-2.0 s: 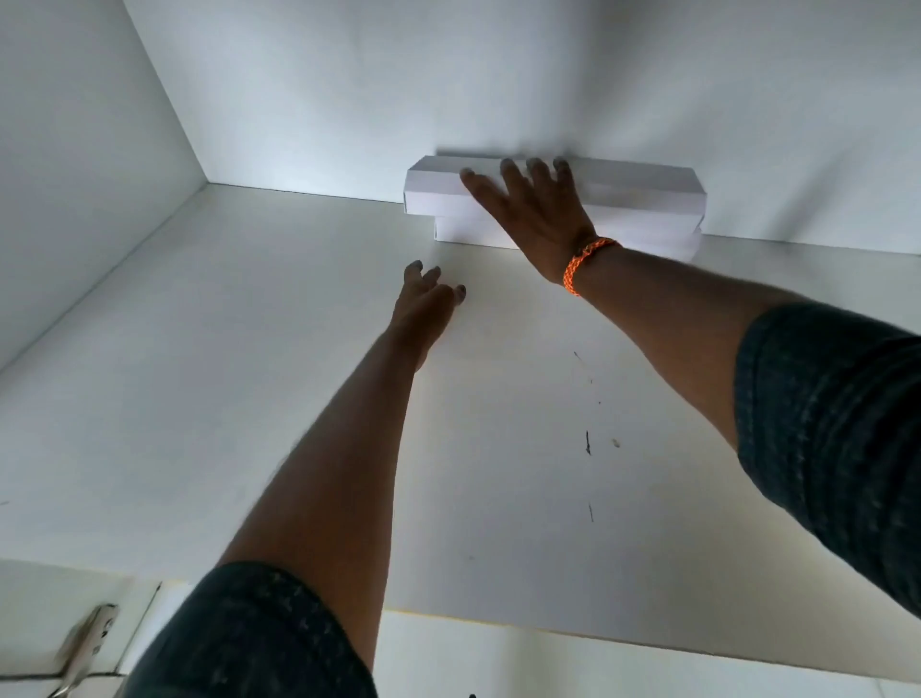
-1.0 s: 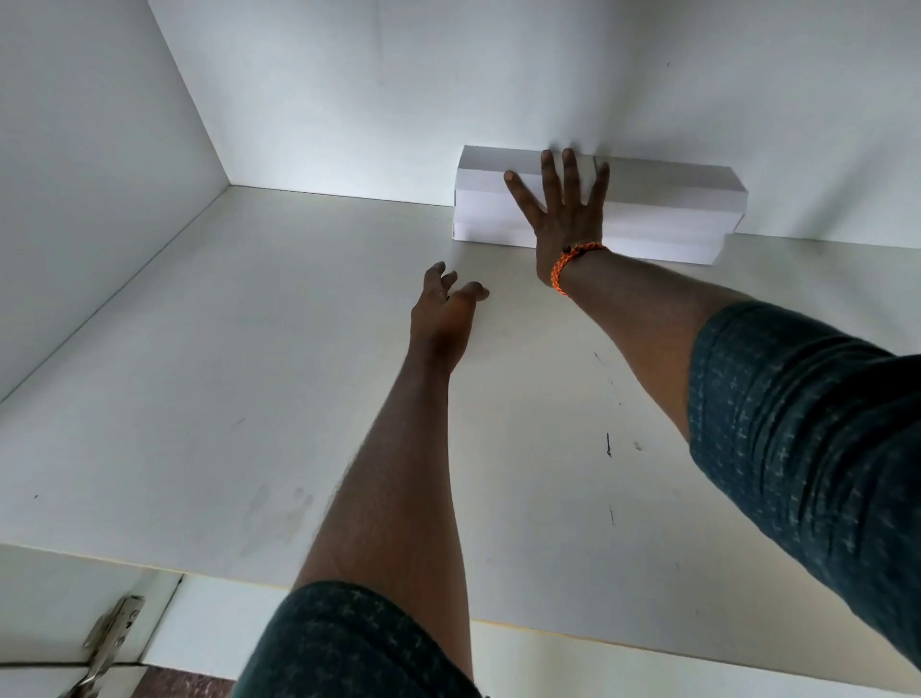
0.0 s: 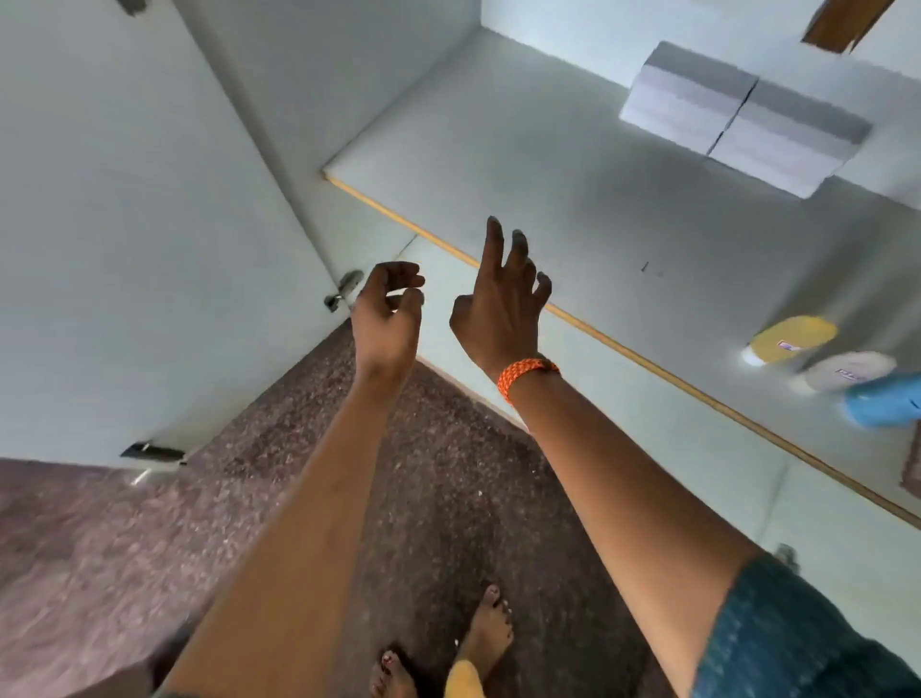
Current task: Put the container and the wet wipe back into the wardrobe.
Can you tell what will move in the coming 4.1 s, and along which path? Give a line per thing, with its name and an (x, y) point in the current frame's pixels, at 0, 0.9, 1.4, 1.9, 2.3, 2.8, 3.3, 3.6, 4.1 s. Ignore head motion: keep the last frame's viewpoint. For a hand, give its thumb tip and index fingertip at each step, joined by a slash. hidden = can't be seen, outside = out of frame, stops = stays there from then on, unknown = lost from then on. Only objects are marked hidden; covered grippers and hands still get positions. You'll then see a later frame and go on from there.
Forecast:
left hand: (413, 297)/(420, 273) outside outside unknown
right hand: (472, 304)/(496, 228) outside outside unknown

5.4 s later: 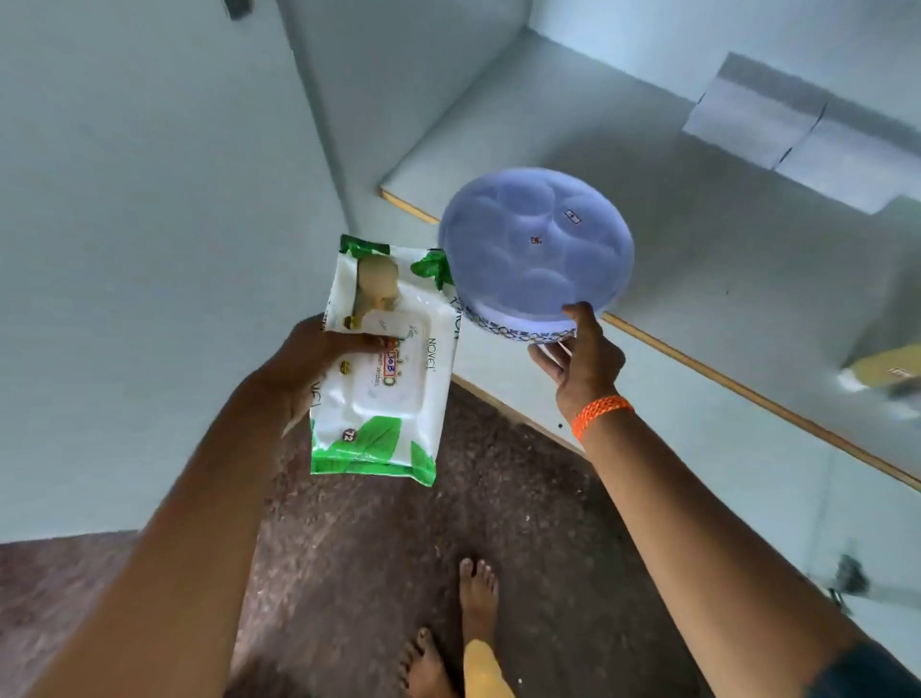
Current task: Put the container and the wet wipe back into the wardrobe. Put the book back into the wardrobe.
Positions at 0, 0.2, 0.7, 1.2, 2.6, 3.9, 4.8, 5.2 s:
round lavender container: (535, 252) (544, 194) (502, 129) (499, 126) (499, 126) hidden hidden hidden
green and white wet wipes pack: (386, 360) (416, 272) (417, 231) (525, 207) (681, 174) hidden hidden hidden
left hand: (392, 356)/(388, 330) (420, 267)/(414, 254) (414, 234)/(410, 220) (518, 207)/(508, 200) (546, 246)/(584, 214) unknown
right hand: (555, 307)/(556, 321) (554, 230)/(552, 251) (513, 163)/(526, 186) (540, 207)/(542, 217) (636, 240)/(655, 189) outside unknown

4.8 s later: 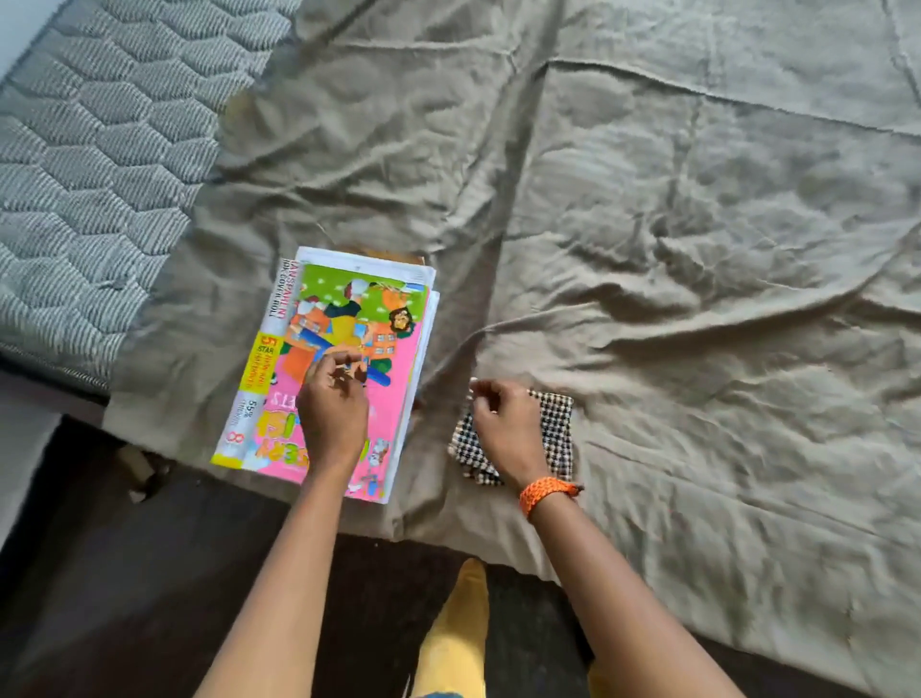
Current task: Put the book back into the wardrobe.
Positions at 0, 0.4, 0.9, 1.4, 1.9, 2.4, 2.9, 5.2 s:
pink English worksheets book: (328, 377) (343, 378) (378, 386) (399, 384) (396, 388) (533, 381) outside outside
white illustrated notebooks: (371, 265) (371, 265) (371, 265) (325, 336) (324, 353) (416, 338) (788, 555) outside
left hand: (345, 381)/(358, 358) (278, 369)/(260, 349) (299, 358)/(295, 350) (286, 350)/(262, 352) (310, 364)/(304, 358) (367, 341)/(350, 335) (841, 610)/(867, 614) outside
right hand: (481, 399)/(471, 387) (380, 375)/(402, 378) (402, 383)/(423, 375) (425, 380)/(432, 370) (431, 388)/(434, 376) (593, 374)/(591, 350) outside outside

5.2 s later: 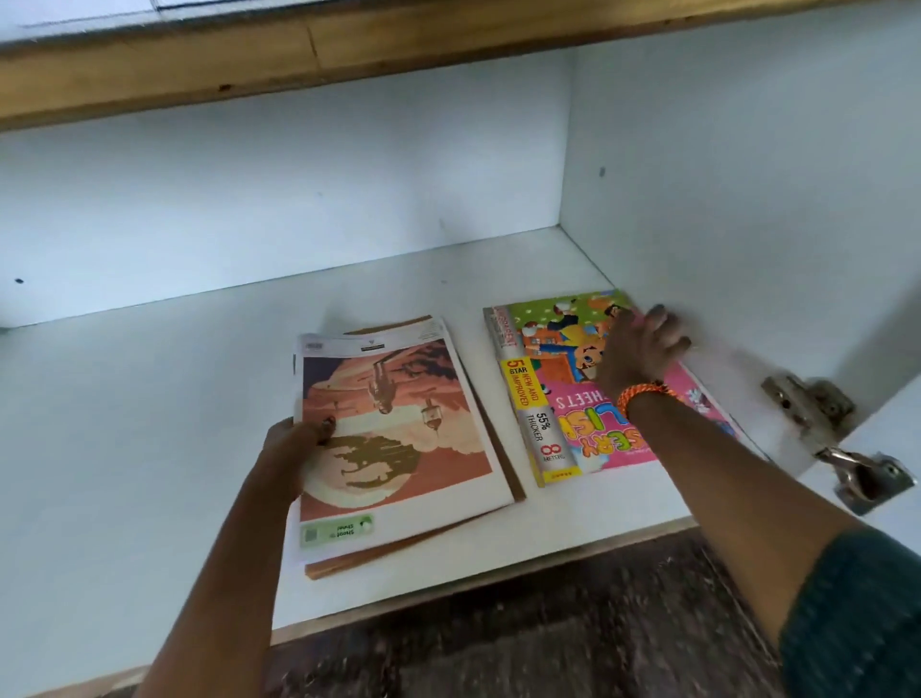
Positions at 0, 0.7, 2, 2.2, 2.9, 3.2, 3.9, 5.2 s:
white illustrated notebooks: (399, 439) (431, 417) (416, 430) stops
left hand: (333, 429)/(331, 428) (368, 402)/(353, 382) unknown
right hand: (616, 355)/(632, 317) (545, 348)/(568, 316) unknown

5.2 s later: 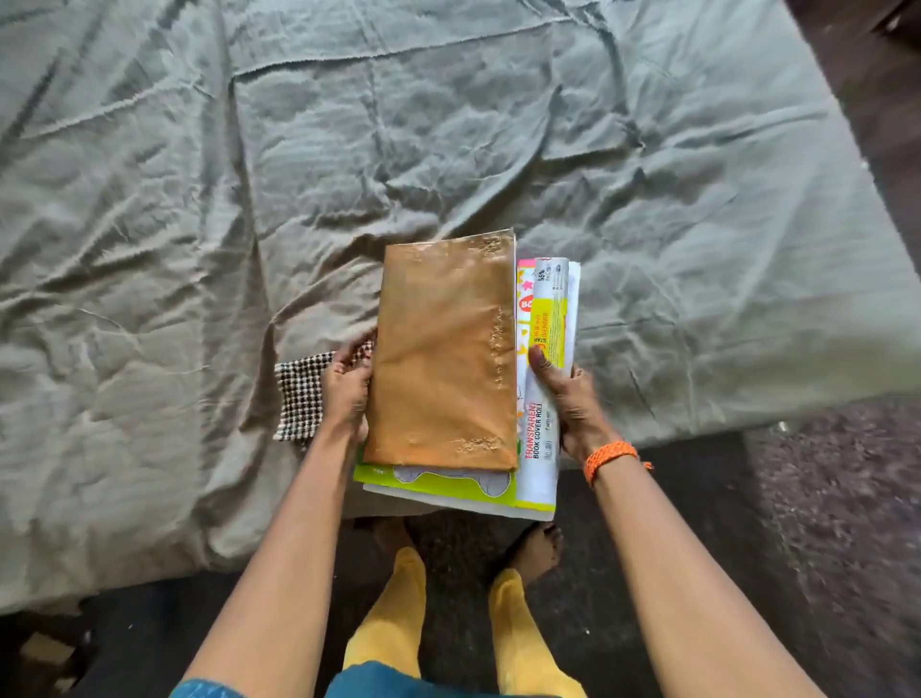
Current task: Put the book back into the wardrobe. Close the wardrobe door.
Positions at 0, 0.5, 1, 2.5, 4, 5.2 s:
brown covered book: (445, 353) (609, 364) (811, 446) outside outside outside
elephant colouring book: (530, 391) (728, 427) (862, 614) outside outside outside
left hand: (378, 360)/(374, 337) (601, 372)/(580, 357) (800, 425)/(805, 401) outside outside unknown
right hand: (526, 354)/(522, 360) (760, 425)/(757, 411) (876, 641)/(887, 644) outside outside unknown

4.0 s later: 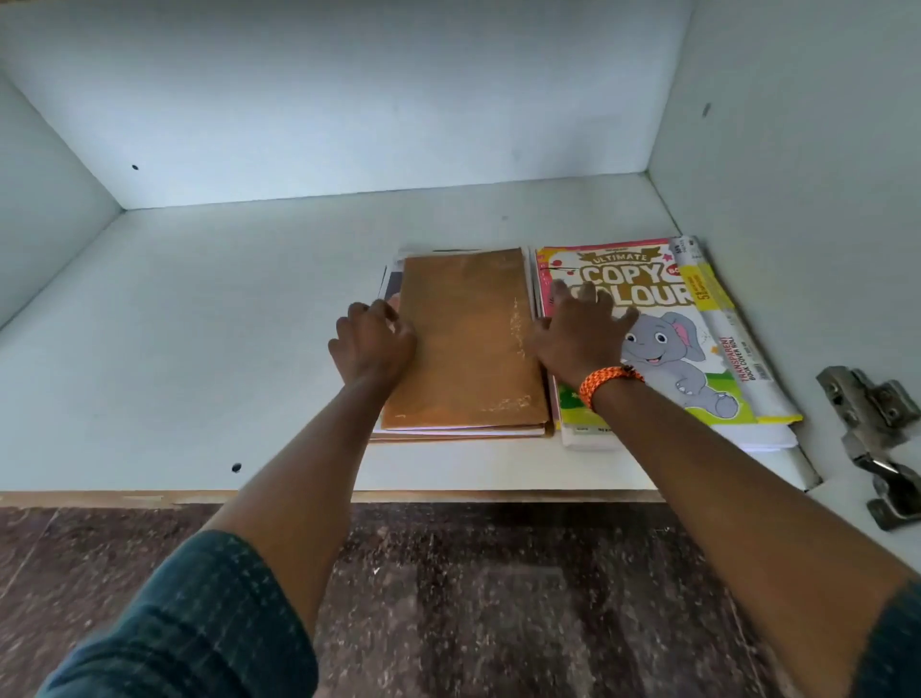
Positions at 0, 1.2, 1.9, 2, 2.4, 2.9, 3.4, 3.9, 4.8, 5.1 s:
brown covered book: (465, 340) (335, 210) (335, 210) (335, 210) (335, 210) (335, 210) (335, 210) (335, 210) hidden hidden

